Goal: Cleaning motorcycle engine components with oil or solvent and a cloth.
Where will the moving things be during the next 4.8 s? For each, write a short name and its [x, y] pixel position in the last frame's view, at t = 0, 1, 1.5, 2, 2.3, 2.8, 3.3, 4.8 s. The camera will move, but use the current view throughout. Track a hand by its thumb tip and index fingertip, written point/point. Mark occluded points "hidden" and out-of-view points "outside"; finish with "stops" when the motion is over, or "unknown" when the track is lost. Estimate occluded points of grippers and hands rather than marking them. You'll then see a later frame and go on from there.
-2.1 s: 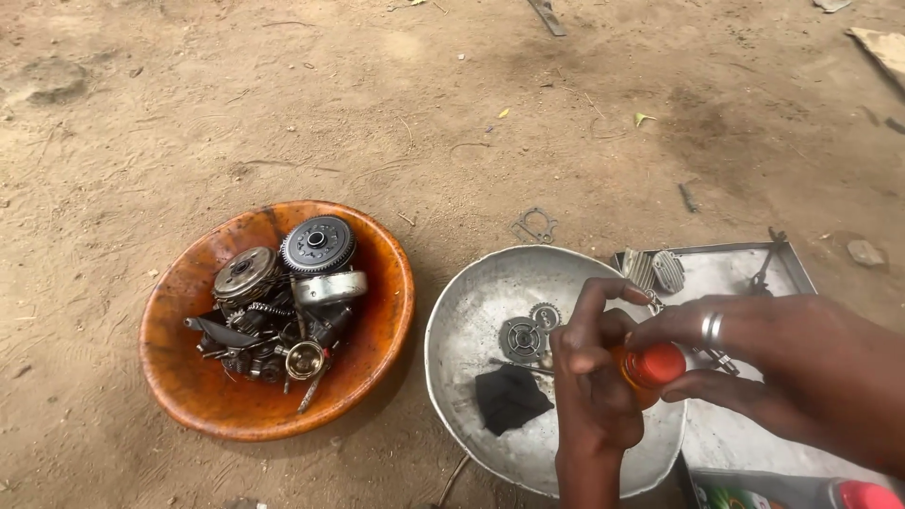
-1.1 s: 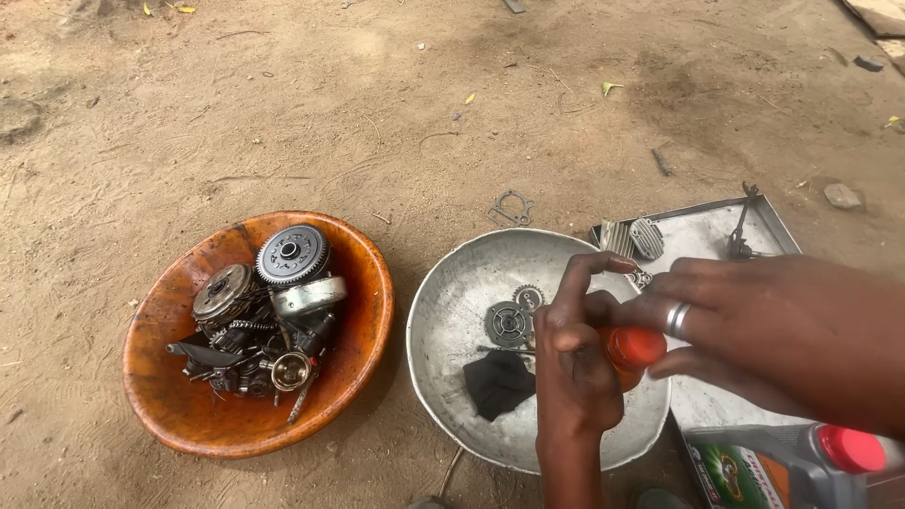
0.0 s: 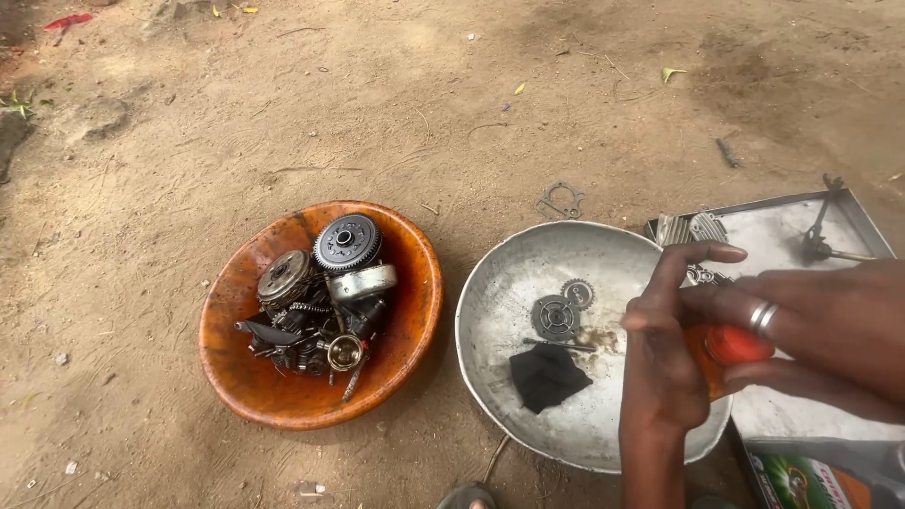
small plastic bottle of amber liquid with red cap: [714, 353] [729, 356] [711, 366] [714, 307] [723, 375] [729, 355] [712, 315] [627, 325]
round ribbed metal engine cover: [554, 317] [554, 317] [554, 317] [554, 317] [554, 317] [554, 317] [554, 317] [515, 305]
left hand: [637, 324]/[731, 265] [775, 412]/[768, 342] [758, 440]/[751, 367] [770, 319]/[715, 278] [754, 445]/[766, 383] [778, 406]/[754, 328] [775, 319]/[711, 290] [526, 278]/[515, 279]
right hand: [736, 383]/[690, 299] [744, 364]/[740, 307] [751, 373]/[720, 322] [698, 278]/[769, 302] [761, 370]/[742, 323] [748, 325]/[751, 302] [747, 281]/[752, 272] [613, 341]/[634, 308]

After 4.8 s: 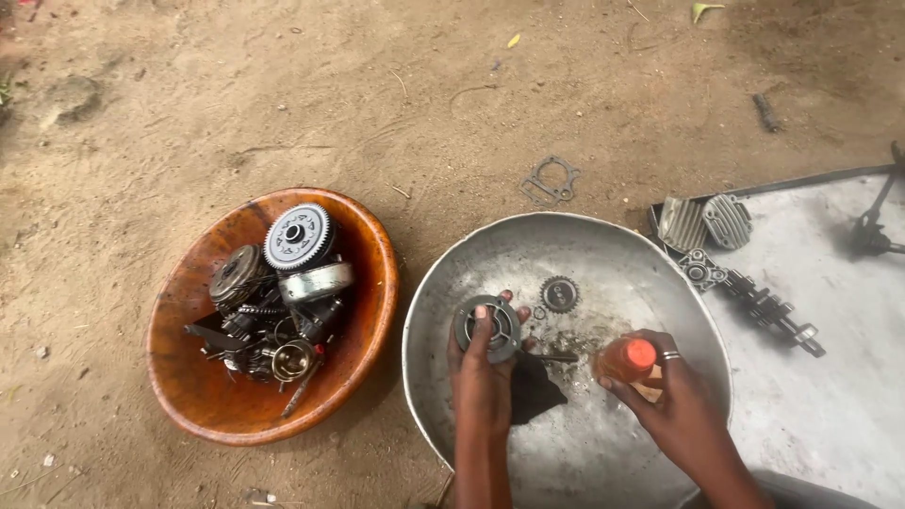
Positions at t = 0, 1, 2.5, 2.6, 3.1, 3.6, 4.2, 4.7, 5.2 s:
small plastic bottle of amber liquid with red cap: [622, 362] [506, 296] [507, 258] stops
round ribbed metal engine cover: [486, 328] [432, 358] [425, 353] [429, 351] [440, 354] [466, 369] [500, 375] [527, 381] [472, 375]
small thin dark cleaning brush: [546, 356] [546, 356] hidden hidden [557, 354] [552, 370] [545, 393] [582, 373] [570, 356]
left hand: [484, 310]/[482, 299] [368, 354]/[408, 319] [364, 351]/[404, 316] [361, 353]/[403, 317] [379, 346]/[422, 317] [421, 346]/[451, 333] [477, 339]/[511, 340] [516, 352]/[551, 357] [430, 357]/[459, 346]
right hand: [606, 378]/[639, 335] [490, 320]/[503, 272] [541, 364]/[535, 336] [543, 365]/[545, 342] [571, 391]/[575, 381] [602, 387]/[597, 379] [550, 420]/[556, 412] [580, 411]/[610, 398] [577, 371]/[581, 368]

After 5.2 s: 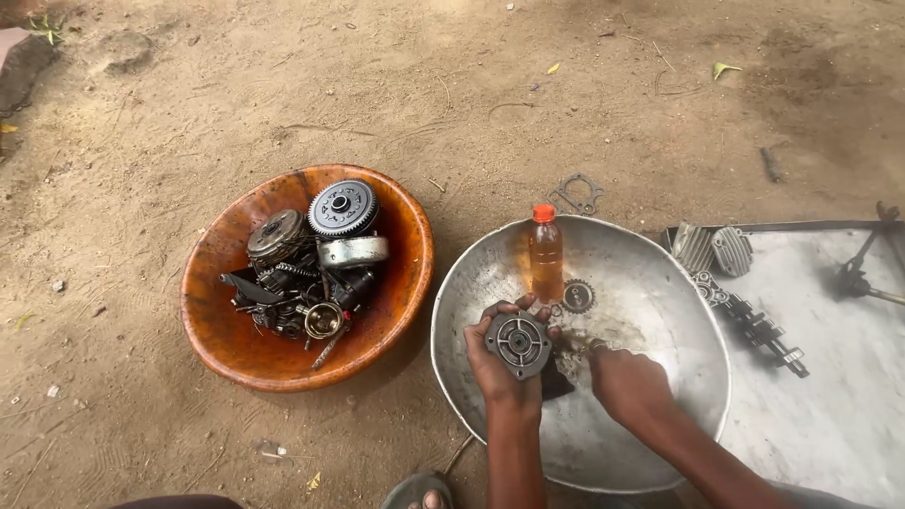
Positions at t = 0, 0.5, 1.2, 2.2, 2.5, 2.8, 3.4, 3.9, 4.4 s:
round ribbed metal engine cover: [518, 342] [523, 343] [528, 341] [558, 332] [549, 331] [515, 331] [492, 332] [539, 342] [549, 344]
small thin dark cleaning brush: [584, 351] [570, 351] [563, 362] [585, 346] [588, 342] [590, 338] [562, 334] hidden hidden
left hand: [483, 320]/[513, 312] [490, 315]/[520, 312] [510, 315]/[536, 312] [525, 307]/[563, 308] [519, 307]/[551, 302] [477, 312]/[506, 291] [456, 308]/[486, 293] [507, 307]/[549, 301] [523, 320]/[553, 306]
right hand: [599, 357]/[601, 358] [583, 351]/[596, 372] [566, 373]/[605, 403] [592, 361]/[636, 406] [600, 360]/[631, 414] [600, 347]/[613, 335] [573, 343]/[577, 333] [573, 363]/[577, 356] [582, 326]/[597, 358]

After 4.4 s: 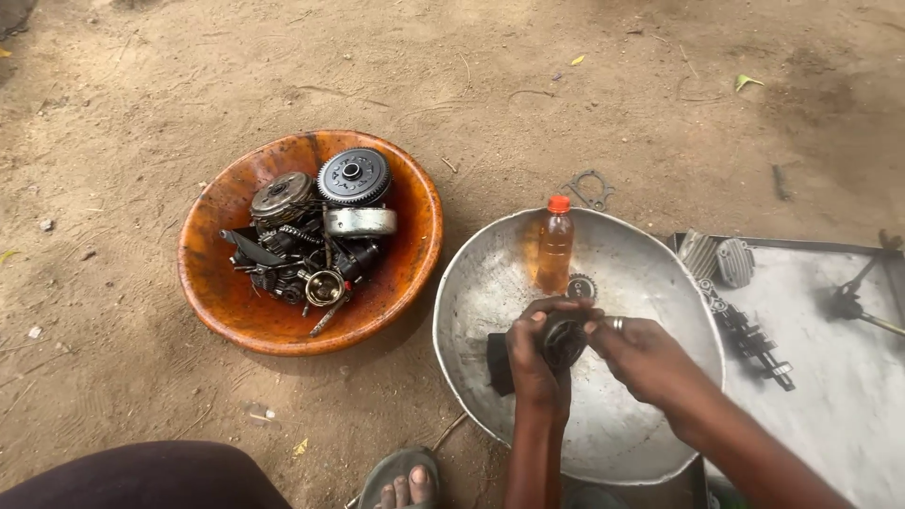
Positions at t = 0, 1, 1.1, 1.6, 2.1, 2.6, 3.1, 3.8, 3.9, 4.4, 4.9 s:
small plastic bottle of amber liquid with red cap: [556, 247] [549, 236] [551, 237] [598, 321] [633, 334] [637, 345] [643, 358] [647, 350] [653, 347] [639, 336] [619, 247]
round ribbed metal engine cover: [563, 341] [507, 319] [508, 317] [514, 314] [537, 320] [534, 320] [540, 318] [549, 319] [547, 320] [555, 327] [508, 315]
left hand: [539, 314]/[572, 304] [474, 293]/[502, 277] [474, 295]/[503, 278] [466, 298]/[505, 271] [492, 301]/[527, 277] [482, 304]/[523, 277] [495, 299]/[530, 274] [508, 300]/[543, 274] [505, 300]/[541, 275] [516, 306]/[551, 285] [466, 296]/[500, 277]
right hand: [592, 327]/[601, 361] [520, 253]/[557, 232] [530, 251]/[553, 238] [599, 354]/[601, 286] [650, 379]/[635, 304] [661, 391]/[642, 315] [664, 397]/[643, 320] [675, 384]/[648, 315] [681, 385]/[654, 314] [674, 387]/[654, 307] [603, 252]/[619, 245]

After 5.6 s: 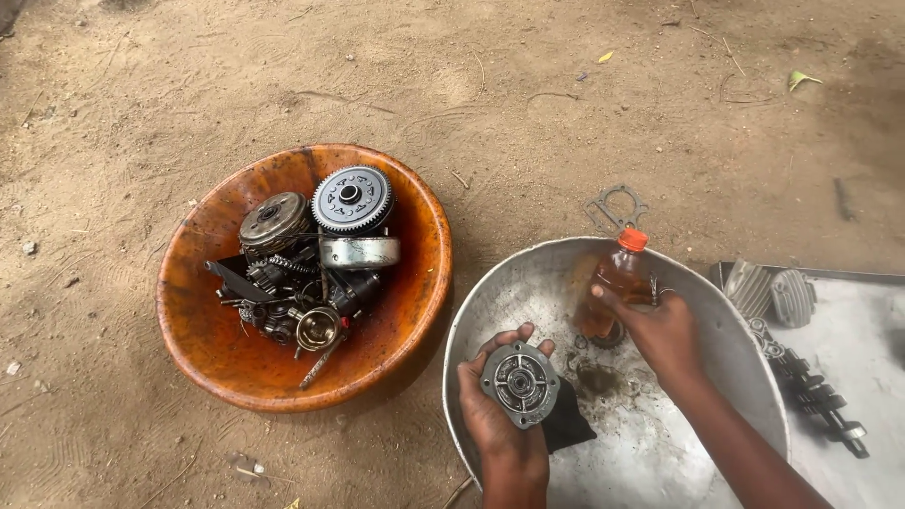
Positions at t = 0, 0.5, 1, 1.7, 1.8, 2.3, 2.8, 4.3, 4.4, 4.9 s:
round ribbed metal engine cover: [519, 383] [548, 381] [633, 424] [643, 429] [649, 436] [641, 434] [656, 431] [695, 450] [681, 448] [685, 452]
small thin dark cleaning brush: hidden [626, 388] [670, 441] [673, 425] [673, 430] [674, 455] [692, 439] hidden hidden [724, 429]
left hand: [459, 362]/[513, 336] [492, 354]/[537, 331] [591, 379]/[624, 379] [603, 390]/[637, 394] [609, 391]/[642, 395] [608, 387]/[640, 386] [600, 384]/[650, 385] [639, 392]/[704, 408] [634, 394]/[693, 403] [618, 407]/[679, 410]
right hand: [599, 299]/[622, 313] [637, 426]/[622, 386] [667, 488]/[691, 484] [676, 448]/[688, 448] [666, 477]/[674, 488] [669, 486]/[691, 501] [716, 464]/[715, 435] [740, 446]/[755, 449] [725, 476]/[760, 487] [736, 442]/[740, 425]

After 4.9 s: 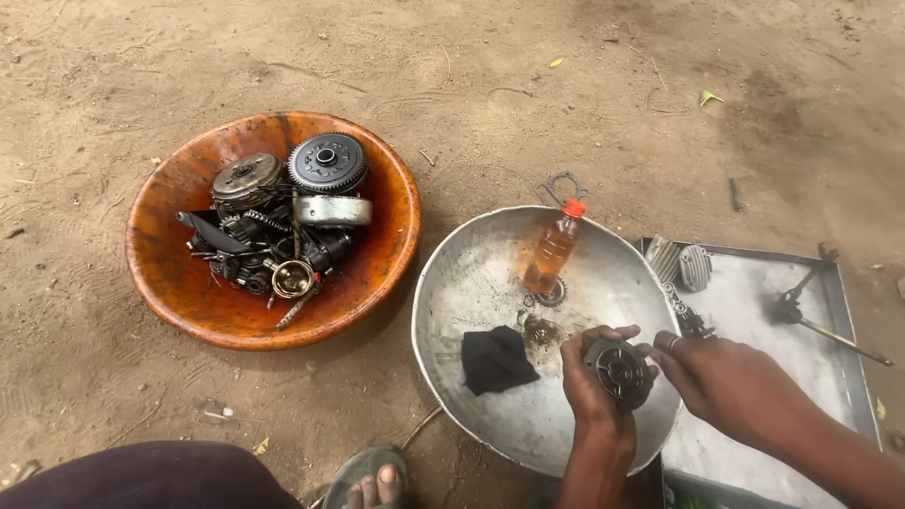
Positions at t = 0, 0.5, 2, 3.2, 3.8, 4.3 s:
round ribbed metal engine cover: [618, 373] [633, 379] [678, 403] [660, 368] [655, 377] [647, 377]
left hand: [568, 342]/[615, 341] [549, 340]/[640, 347] [641, 350]/[709, 370] [629, 329]/[698, 324] [621, 330]/[684, 334] [613, 334]/[677, 343]
right hand: [655, 362]/[659, 353] [666, 394]/[631, 348] [749, 426]/[709, 388] [728, 402]/[702, 363] [693, 412]/[698, 402] [686, 413]/[683, 399]

